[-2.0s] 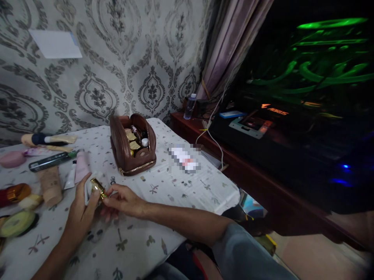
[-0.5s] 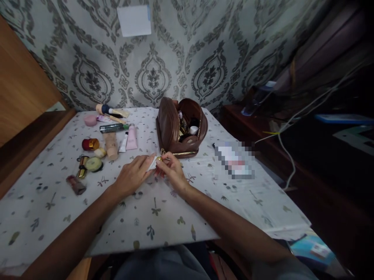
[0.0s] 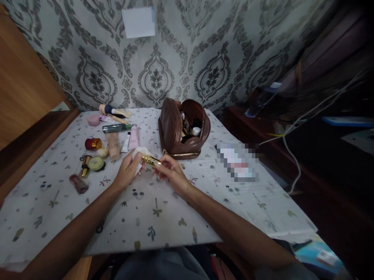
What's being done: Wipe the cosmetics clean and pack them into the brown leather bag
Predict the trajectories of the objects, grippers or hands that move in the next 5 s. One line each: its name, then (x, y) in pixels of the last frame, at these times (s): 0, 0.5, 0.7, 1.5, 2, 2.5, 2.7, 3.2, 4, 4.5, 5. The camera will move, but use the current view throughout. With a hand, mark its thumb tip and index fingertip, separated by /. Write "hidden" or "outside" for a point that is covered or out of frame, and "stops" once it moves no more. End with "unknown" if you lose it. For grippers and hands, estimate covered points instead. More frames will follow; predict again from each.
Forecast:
shiny gold lipstick tube: (151, 161) (150, 157) (153, 158) (220, 127) (203, 121) (190, 135) (188, 137) hidden hidden hidden hidden
white wipe: (140, 154) (148, 168) (147, 164) (183, 156) (192, 151) (189, 154) (189, 153) (189, 152) (187, 153) (186, 153) (189, 151)
left hand: (143, 152)/(143, 160) (155, 162)/(157, 158) (156, 164)/(157, 161) (183, 159)/(183, 142) (182, 155)/(196, 136) (177, 157)/(194, 139) (181, 158)/(193, 139) (184, 156)/(194, 138) (182, 156)/(192, 139) (183, 155)/(191, 142) (183, 147)/(187, 148)
right hand: (155, 164)/(161, 164) (150, 169)/(153, 166) (149, 172)/(152, 166) (226, 124)/(228, 122) (205, 120)/(206, 122) (193, 135)/(197, 137) (190, 136)/(193, 137) (186, 136)/(183, 136) (186, 134)/(184, 134) (186, 136)/(184, 136) (186, 137)/(185, 137)

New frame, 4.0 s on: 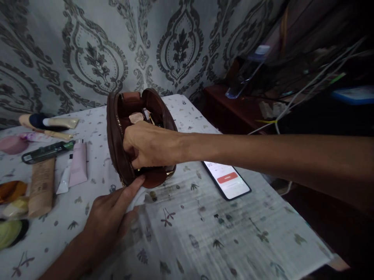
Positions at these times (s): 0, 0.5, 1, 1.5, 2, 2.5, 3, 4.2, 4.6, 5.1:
white wipe: (138, 199) (137, 200) (143, 190) (144, 199) (143, 200) (141, 200) (120, 228) outside (12, 229) (65, 228)
beige concealer tube with black and gold cap: outside outside outside outside outside outside outside outside (4, 263) (62, 272)
brown leather cosmetics bag: (142, 135) (144, 137) (145, 136) (144, 138) (145, 139) (144, 138) (141, 143) stops
left hand: (134, 201)/(143, 173) (134, 201)/(144, 176) (132, 186)/(141, 184) (134, 191)/(143, 186) (128, 202)/(144, 186) (126, 203)/(140, 182) (103, 227)/(120, 207) outside unknown
right hand: (137, 158)/(133, 160) (140, 159)/(135, 161) (140, 161)/(137, 163) (141, 160)/(135, 163) (143, 164)/(145, 164) (141, 152)/(150, 161) (145, 158)/(135, 167) (46, 279)/(82, 267) outside/(59, 257) (50, 269)/(74, 236)

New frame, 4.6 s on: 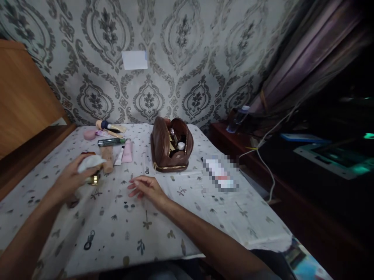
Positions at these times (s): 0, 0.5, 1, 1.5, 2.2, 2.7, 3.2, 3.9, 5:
white wipe: (104, 170) (138, 170) (129, 166) (137, 179) (128, 178) (139, 171) (131, 183) (138, 177) (130, 174)
beige concealer tube with black and gold cap: (104, 182) (141, 182) (134, 186) (138, 182) (131, 191) (135, 182) (137, 178) (144, 174) (136, 180)
right hand: (134, 182)/(130, 185) (141, 175)/(140, 176) (135, 185)/(130, 180) (133, 187)/(141, 179) (132, 188)/(136, 182) (131, 186)/(140, 177) (138, 175)/(141, 170) (140, 175)/(146, 179) (138, 179)/(141, 184)

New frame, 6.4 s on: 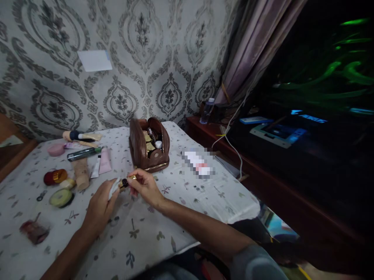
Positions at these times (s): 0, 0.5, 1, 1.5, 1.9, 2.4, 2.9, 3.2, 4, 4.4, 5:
white wipe: (114, 189) (129, 182) (153, 161) (153, 163) (153, 162) (154, 160) (152, 162) (149, 160) hidden hidden hidden
beige concealer tube with black and gold cap: (126, 182) (144, 178) (184, 143) (166, 138) (159, 143) (154, 147) (154, 147) (155, 148) (147, 145) hidden hidden
brown leather cosmetics bag: (149, 145) (149, 145) (149, 145) (152, 142) (151, 139) (152, 138) stops
left hand: (120, 189)/(121, 182) (138, 181)/(131, 188) (155, 161)/(152, 149) (150, 163)/(157, 160) (150, 162)/(157, 159) (150, 158)/(155, 156) (149, 161)/(154, 157) (148, 159)/(152, 152) (145, 154)/(147, 151) (144, 154)/(147, 151) (142, 155)/(146, 151)
right hand: (125, 180)/(128, 180) (148, 175)/(148, 176) (189, 141)/(187, 141) (170, 138)/(170, 132) (159, 144)/(156, 143) (154, 148)/(151, 150) (154, 148)/(152, 150) (155, 149)/(153, 150) (149, 146)/(150, 148) (148, 153)/(150, 146) (149, 146)/(157, 144)

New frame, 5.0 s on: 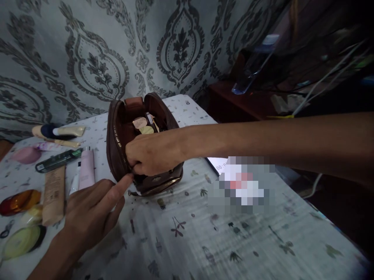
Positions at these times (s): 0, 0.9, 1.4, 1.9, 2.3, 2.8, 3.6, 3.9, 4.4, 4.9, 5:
beige concealer tube with black and gold cap: hidden (155, 168) (157, 165) (152, 162) (150, 157) (154, 133) hidden hidden hidden hidden hidden
right hand: (137, 165)/(149, 171) (165, 171)/(159, 179) (157, 170)/(153, 174) (151, 172)/(150, 177) (148, 170)/(148, 169) (158, 121)/(160, 127) (137, 173)/(136, 170) (146, 172)/(142, 171) (156, 168)/(152, 176) (151, 168)/(152, 178) (150, 167)/(152, 177)

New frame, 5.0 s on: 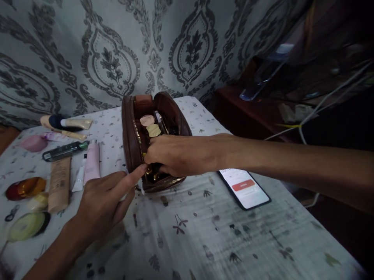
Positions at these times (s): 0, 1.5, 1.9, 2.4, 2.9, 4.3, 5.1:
white wipe: (140, 186) (105, 227) (58, 234) (31, 201) (4, 208) outside outside
cream egg-shaped makeup sponge: (38, 202) (38, 202) (38, 202) hidden hidden (101, 249) (110, 233)
brown leather cosmetics bag: (156, 141) (146, 152) stops
left hand: (131, 183)/(145, 167) (103, 230)/(112, 212) (55, 242)/(68, 219) (23, 205)/(35, 193) (16, 207)/(26, 187) outside/(92, 261) (90, 269)/(107, 242)
right hand: (160, 163)/(162, 173) (137, 196)/(118, 196) outside (85, 264)/(76, 269) (78, 268)/(74, 259) outside/(80, 254) (82, 275)/(82, 235)

